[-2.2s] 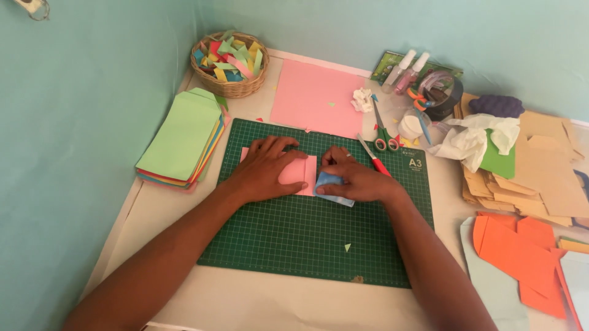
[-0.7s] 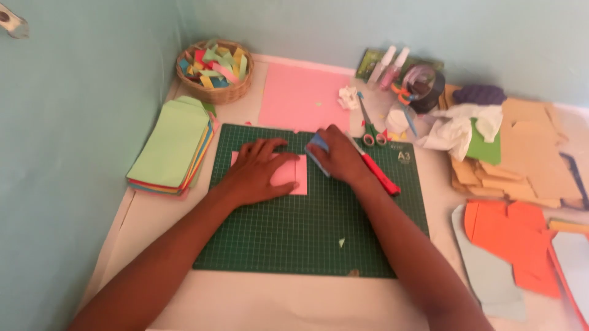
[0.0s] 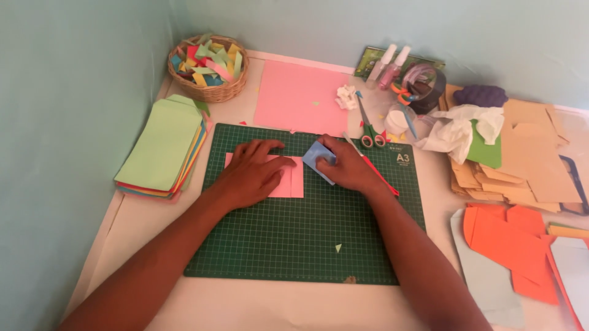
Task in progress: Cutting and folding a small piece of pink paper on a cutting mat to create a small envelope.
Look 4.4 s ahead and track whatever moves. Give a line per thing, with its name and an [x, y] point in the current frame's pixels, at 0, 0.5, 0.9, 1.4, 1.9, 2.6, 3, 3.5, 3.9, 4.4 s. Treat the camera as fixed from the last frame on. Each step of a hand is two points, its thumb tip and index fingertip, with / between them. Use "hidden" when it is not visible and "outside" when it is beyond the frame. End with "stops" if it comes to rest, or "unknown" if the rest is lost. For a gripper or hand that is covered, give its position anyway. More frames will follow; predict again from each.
small pink paper envelope: [274, 177] [271, 175] [265, 198] [276, 197] [279, 193] [284, 194] [276, 192] stops
blue plastic card: [319, 161] [320, 144] [309, 104] stops
green-handled scissors: [368, 128] [368, 128] [368, 128] [369, 124] [368, 128] [321, 161] [305, 169] [301, 171] stops
left hand: [279, 175]/[291, 166] [275, 175]/[298, 168] [274, 176]/[289, 153] [276, 171]/[280, 158] [273, 151]/[282, 152] [280, 158]/[280, 150] stops
right hand: [317, 162]/[317, 150] [320, 141]/[323, 116] [339, 135]/[341, 123] [369, 144]/[371, 137] [363, 141]/[376, 140] [338, 184]/[332, 166] [325, 191]/[317, 178] [315, 192]/[314, 182] stops

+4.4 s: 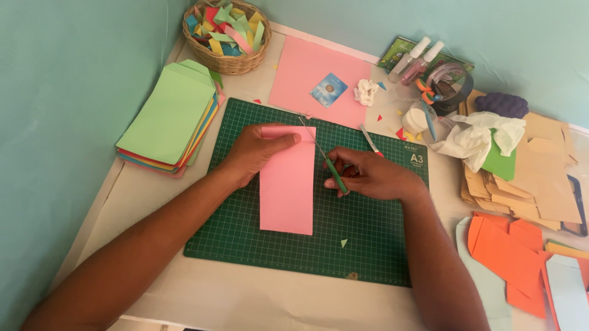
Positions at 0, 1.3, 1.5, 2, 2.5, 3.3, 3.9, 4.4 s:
small pink paper envelope: [287, 181] [277, 191] [278, 194] [303, 113] [293, 112] [253, 89] stops
green-handled scissors: [329, 163] [336, 147] [324, 146] [364, 116] [362, 118] [324, 162] [321, 157] [321, 153]
left hand: [297, 141]/[297, 132] [303, 158]/[303, 147] [303, 163]/[305, 150] [314, 156]/[318, 151] [310, 149]/[303, 136] [294, 123]/[286, 120] stops
right hand: [328, 185]/[326, 172] [321, 170]/[325, 152] [316, 167]/[320, 151] [334, 134]/[343, 125] [333, 136]/[343, 124] [314, 181]/[314, 175] [307, 174]/[307, 163] [306, 171]/[307, 163]

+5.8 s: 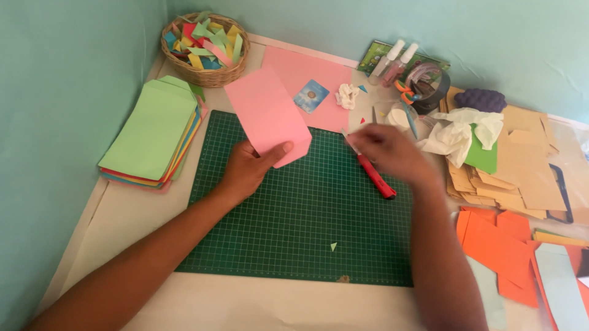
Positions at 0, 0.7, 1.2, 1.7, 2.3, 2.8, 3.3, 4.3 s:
small pink paper envelope: [268, 117] [284, 165] [279, 169] [274, 169] stops
blue plastic card: [311, 96] [311, 96] [311, 96] [311, 96] [311, 96] [306, 95] [315, 85] [325, 158]
left hand: [292, 146]/[289, 147] [285, 161]/[298, 147] [285, 181]/[294, 163] [282, 178]/[309, 167] [297, 191]/[308, 177] [291, 189]/[301, 179] stops
right hand: [353, 141]/[352, 141] [320, 162]/[312, 136] [319, 153]/[318, 147] [319, 150]/[311, 150] [325, 143]/[327, 135] [295, 107]/[311, 83] [328, 88]/[332, 86] [319, 163]/[315, 155]

